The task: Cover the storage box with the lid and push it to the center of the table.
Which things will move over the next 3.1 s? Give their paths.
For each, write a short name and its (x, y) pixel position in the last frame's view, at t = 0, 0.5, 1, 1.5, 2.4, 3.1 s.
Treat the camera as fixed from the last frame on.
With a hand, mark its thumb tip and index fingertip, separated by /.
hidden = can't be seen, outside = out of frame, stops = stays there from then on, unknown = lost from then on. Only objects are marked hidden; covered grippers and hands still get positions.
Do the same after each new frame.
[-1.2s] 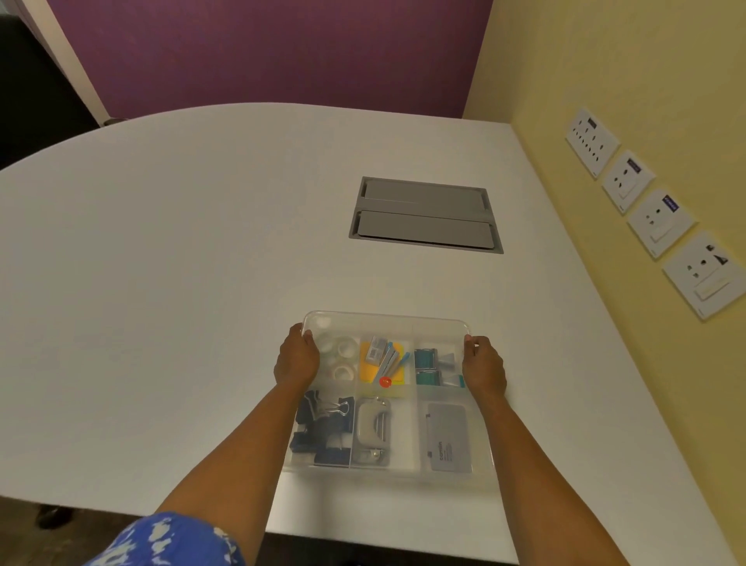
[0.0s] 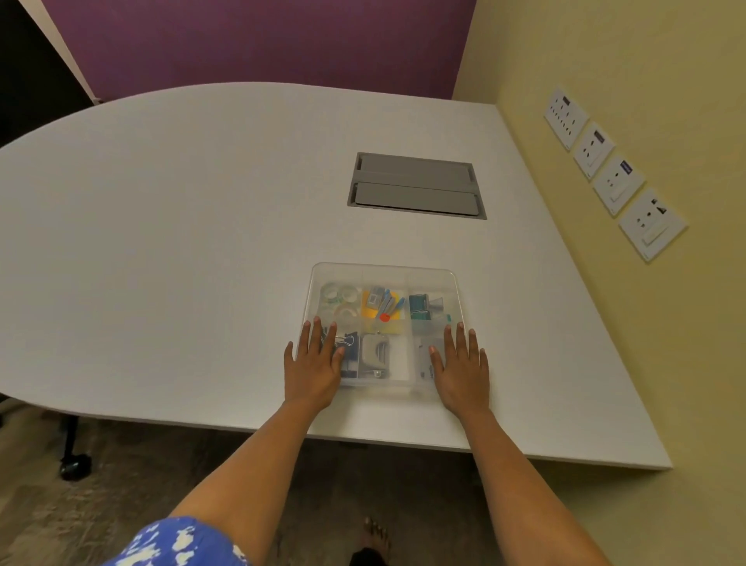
left hand: (339, 349)/(328, 320) (340, 347)/(328, 319) (339, 347)/(328, 321) (340, 344)/(329, 321) (310, 264)/(309, 280) (315, 262)/(317, 279)
right hand: (434, 351)/(452, 325) (437, 349)/(455, 324) (466, 373)/(465, 371) (471, 366)/(470, 362) (453, 268)/(454, 290) (450, 268)/(452, 284)

